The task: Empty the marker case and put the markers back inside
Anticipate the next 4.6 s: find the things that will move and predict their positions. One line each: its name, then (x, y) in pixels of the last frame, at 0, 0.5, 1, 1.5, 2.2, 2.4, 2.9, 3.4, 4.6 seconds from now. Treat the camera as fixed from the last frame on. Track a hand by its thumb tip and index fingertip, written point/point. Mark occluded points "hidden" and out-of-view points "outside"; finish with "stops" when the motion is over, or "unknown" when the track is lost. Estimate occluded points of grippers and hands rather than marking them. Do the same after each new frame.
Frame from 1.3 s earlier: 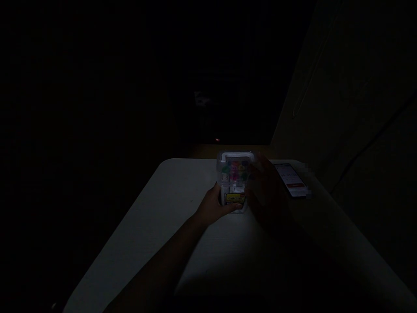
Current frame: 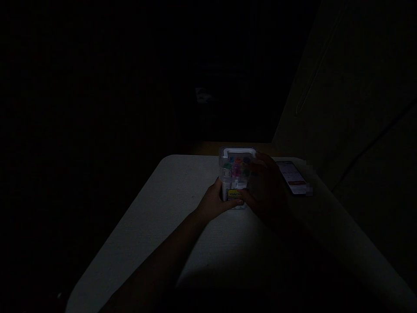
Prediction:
right hand: (244, 186)/(243, 166) (242, 187)/(244, 165) (250, 179)/(250, 169) (249, 178)/(251, 169) (249, 177)/(250, 169) (248, 177)/(250, 169) (240, 178)/(250, 168) (241, 175)/(248, 168) (240, 178)/(240, 166)

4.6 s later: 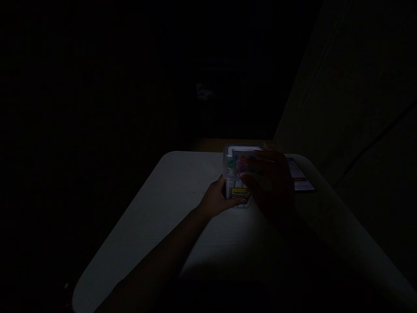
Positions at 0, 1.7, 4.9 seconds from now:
left hand: (246, 201)/(235, 186) (218, 186)/(217, 178) unknown

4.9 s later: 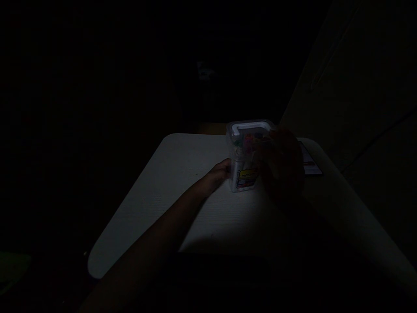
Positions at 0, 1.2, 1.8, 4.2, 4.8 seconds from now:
clear plastic marker case: (246, 157) (247, 157) (246, 157) (253, 161) (253, 163)
bunch of white markers: (246, 160) (247, 159) (246, 160) (252, 163) (253, 164)
right hand: (261, 157)/(246, 151) (262, 157)/(260, 158) (260, 167)/(260, 163) (271, 138)/(263, 122) (277, 137)/(263, 131)

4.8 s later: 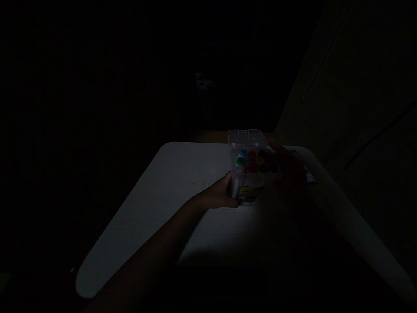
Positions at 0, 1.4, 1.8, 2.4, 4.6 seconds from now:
clear plastic marker case: (250, 173) (231, 167) (230, 167) (228, 167) (225, 160)
bunch of white markers: (250, 174) (230, 167) (230, 167) (228, 167) (227, 162)
left hand: (242, 208)/(247, 175) (216, 178)/(208, 155) (218, 177)/(208, 156) (210, 177)/(205, 158) unknown
right hand: (272, 150)/(259, 143) (258, 157)/(251, 155) (258, 157)/(250, 157) (259, 159)/(253, 160) (243, 178)/(245, 160)

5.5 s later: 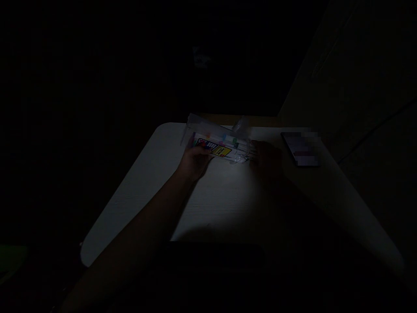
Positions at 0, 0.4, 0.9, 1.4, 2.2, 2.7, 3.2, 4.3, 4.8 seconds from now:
clear plastic marker case: (218, 141) (217, 141) (215, 140) (213, 142) (200, 138) (182, 135) (167, 133) (189, 128) (201, 129)
bunch of white markers: (229, 147) (231, 149) (234, 150) (238, 151) (237, 153) (236, 154) (237, 155) (231, 161) (232, 162)
left hand: (210, 152)/(208, 130) (208, 151)/(205, 134) (206, 150)/(201, 140) (206, 150)/(200, 142) (193, 145)/(187, 139) (177, 141)/(171, 135) (161, 140)/(156, 133) (187, 135)/(183, 123) (200, 132)/(198, 126)
right hand: (251, 159)/(249, 142) (251, 159)/(247, 142) (252, 159)/(247, 142) (246, 164)/(245, 141) (242, 163)/(242, 146) (241, 165)/(241, 148) (242, 167)/(241, 150) (235, 175)/(234, 154) (231, 177)/(234, 154)

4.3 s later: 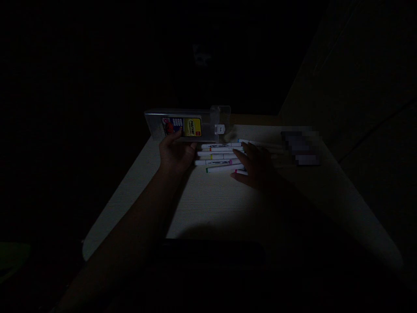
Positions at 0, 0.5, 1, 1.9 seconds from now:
clear plastic marker case: (186, 125) (198, 126) (202, 126) (248, 130)
left hand: (184, 131)/(181, 120) (197, 129)/(195, 123) (204, 131)/(201, 121) (219, 149)/(200, 117)
right hand: (233, 172)/(233, 151) (230, 175)/(232, 152) (237, 155)/(239, 136) (262, 135)/(255, 132)

